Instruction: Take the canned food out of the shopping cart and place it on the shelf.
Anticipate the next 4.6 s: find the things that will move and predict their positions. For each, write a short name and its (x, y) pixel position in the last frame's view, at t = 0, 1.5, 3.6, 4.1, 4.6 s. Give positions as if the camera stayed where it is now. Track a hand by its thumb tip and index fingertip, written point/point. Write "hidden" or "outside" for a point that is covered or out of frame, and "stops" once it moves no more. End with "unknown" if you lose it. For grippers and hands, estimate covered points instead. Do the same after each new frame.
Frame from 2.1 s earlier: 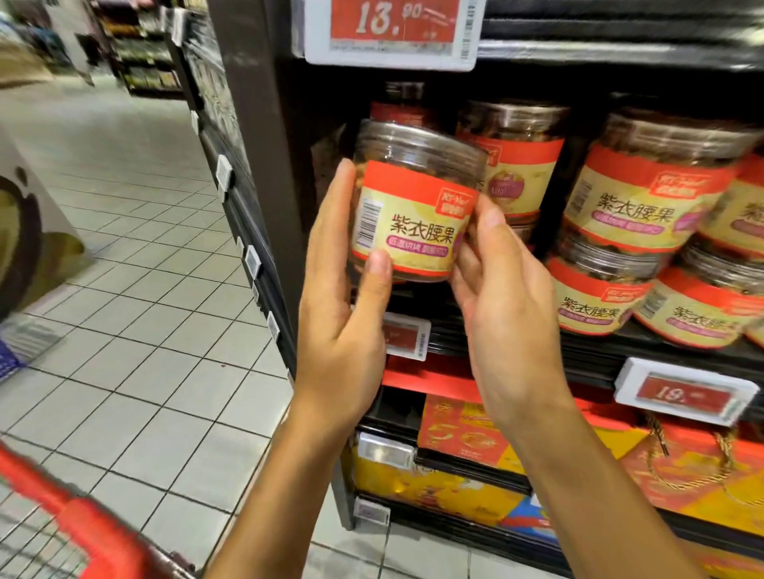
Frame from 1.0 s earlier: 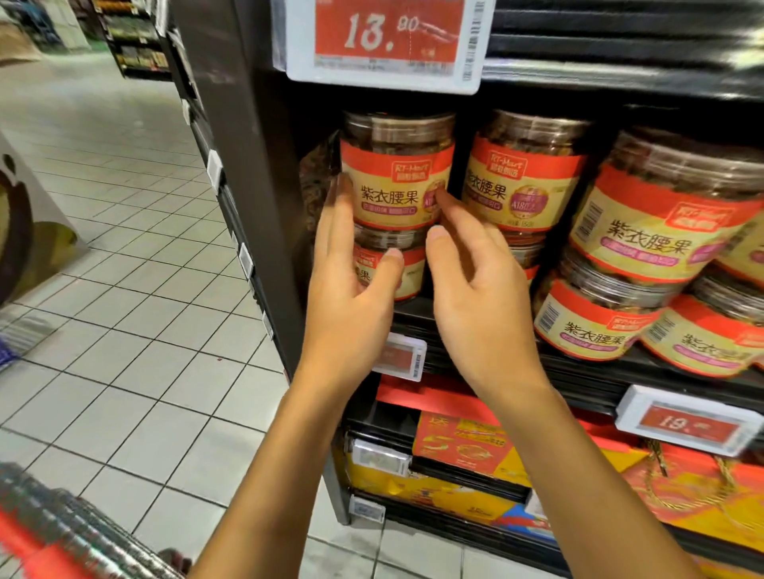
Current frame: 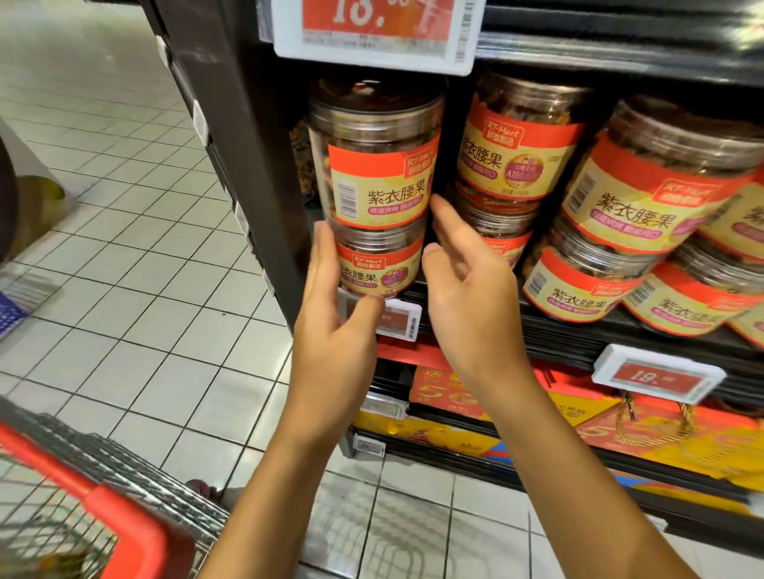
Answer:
cashew jar with red and yellow label: (378, 259) (370, 244) hidden hidden hidden
left hand: (379, 293)/(332, 214) (374, 272)/(347, 202) outside outside outside
right hand: (425, 242)/(434, 188) (397, 258)/(416, 206) unknown

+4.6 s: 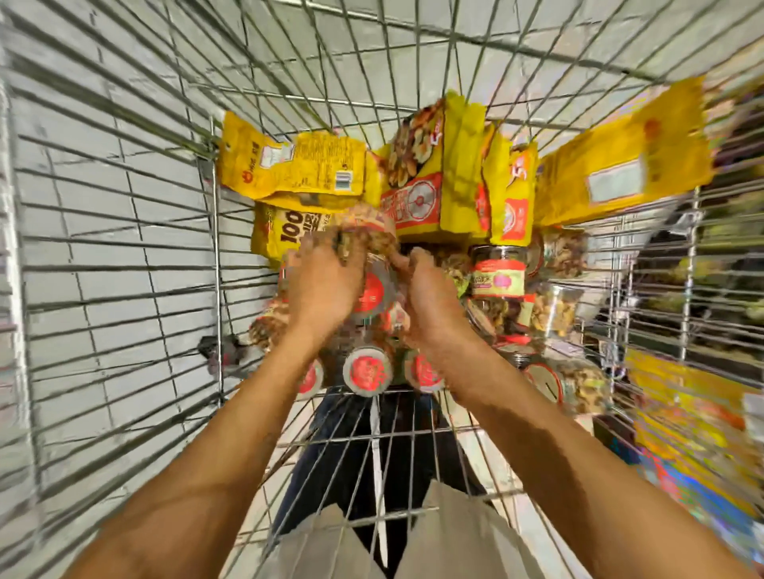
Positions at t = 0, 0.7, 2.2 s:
large peanut jar with silver lid: (364, 257) (353, 250) (378, 232)
left hand: (357, 235)/(345, 233) (353, 221)/(358, 243) (381, 335)/(379, 332)
right hand: (410, 257)/(393, 267) (386, 245)/(382, 266) (383, 228)/(385, 217)

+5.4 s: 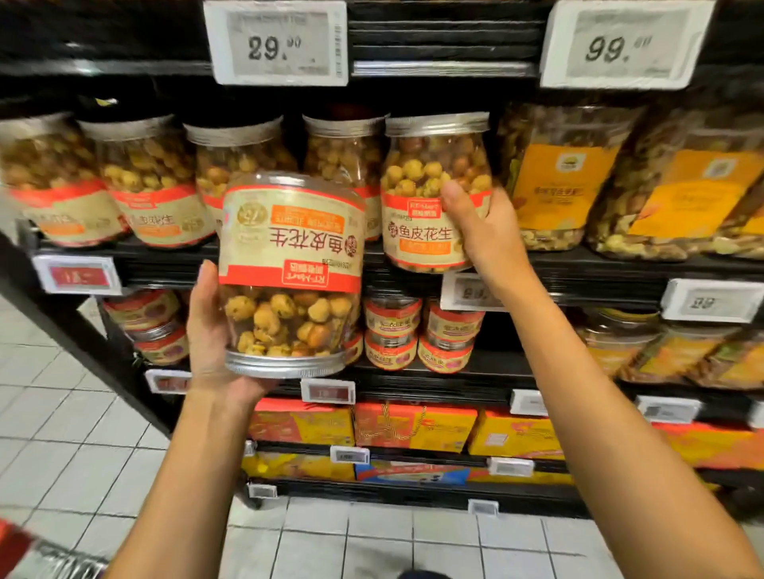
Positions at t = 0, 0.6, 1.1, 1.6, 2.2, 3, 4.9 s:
large peanut jar with silver lid: (436, 193) (421, 192) (416, 177) (392, 137) (392, 137) (392, 137) hidden
large peanut jar with silver lid: hidden hidden (237, 276) (231, 262) (319, 223) (448, 181) hidden
right hand: (435, 187)/(439, 186) (426, 243)/(448, 220) (431, 212)/(440, 186) (284, 336)/(325, 181) (419, 186)/(378, 210) (503, 246)/(497, 220) unknown

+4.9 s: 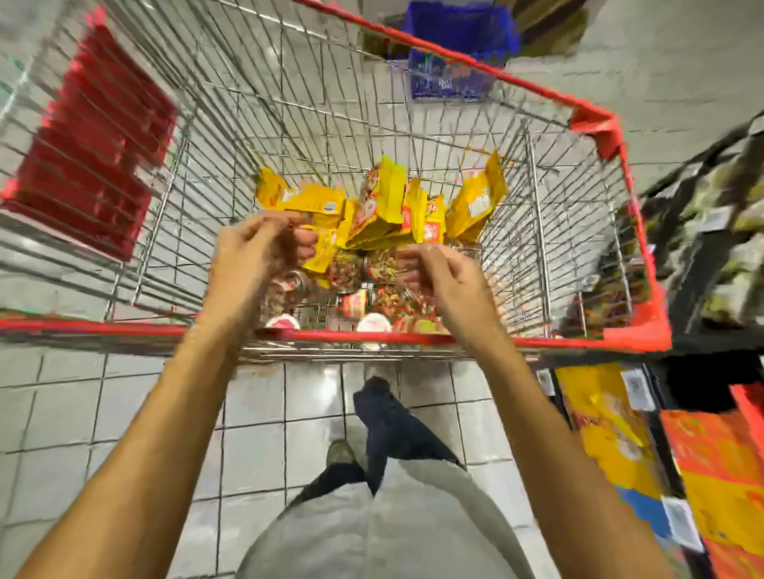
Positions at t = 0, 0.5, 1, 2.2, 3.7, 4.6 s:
cashew jar with red and yellow label: (277, 296) (277, 296) (268, 298) (343, 310) outside outside
cashew jar with red and yellow label: hidden (294, 274) (294, 274) (294, 296) outside outside
left hand: (280, 215)/(299, 217) (263, 238)/(266, 249) (290, 291)/(276, 280) (305, 298)/(290, 291) outside outside
right hand: (412, 240)/(387, 251) (325, 256)/(324, 271) (314, 312)/(306, 324) (371, 293)/(341, 301) outside outside

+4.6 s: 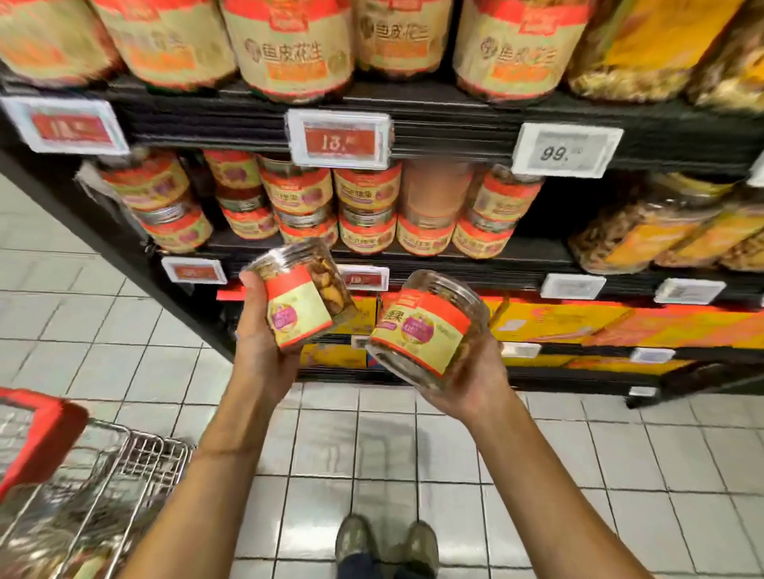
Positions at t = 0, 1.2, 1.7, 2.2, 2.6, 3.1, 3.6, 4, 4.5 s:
cashew jar with red and yellow label: (427, 331) (292, 345) (299, 323) (292, 306) (213, 284) (179, 213) (201, 186) (205, 180) (169, 191)
cashew jar with red and yellow label: (300, 294) (237, 221) (236, 220) (213, 229) stops
left hand: (247, 266)/(305, 261) (254, 222)/(206, 203) (269, 281)/(246, 245) (257, 257)/(286, 270) (214, 261)/(216, 247) (124, 216)/(158, 191) (162, 185)/(190, 178) (182, 199)/(189, 175) (117, 307)/(144, 298)
right hand: (450, 297)/(409, 298) (339, 332)/(309, 339) (336, 298)/(313, 308) (343, 274)/(291, 284) (298, 251)/(270, 257) (236, 225)/(233, 198) (246, 196)/(238, 192) (247, 205)/(246, 193) (212, 267)/(200, 265)

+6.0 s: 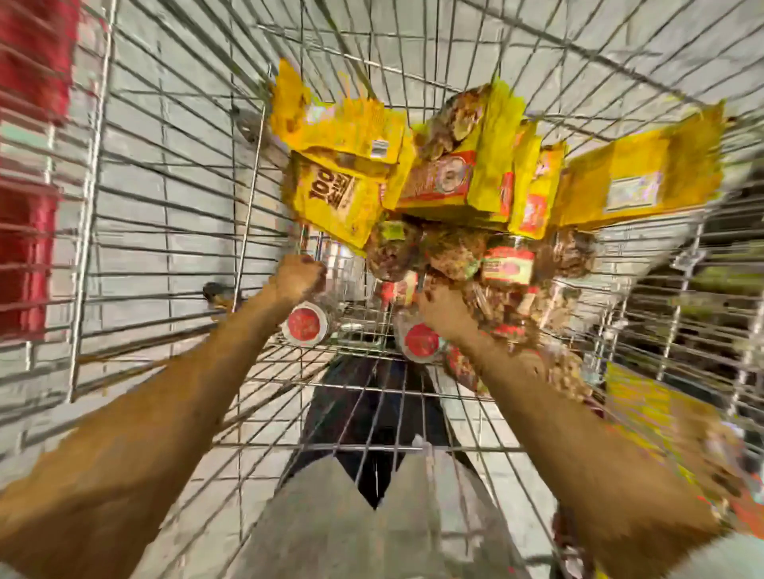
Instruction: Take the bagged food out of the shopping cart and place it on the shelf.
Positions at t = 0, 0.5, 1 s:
large peanut jar with silver lid: (310, 320) (308, 302) (306, 283)

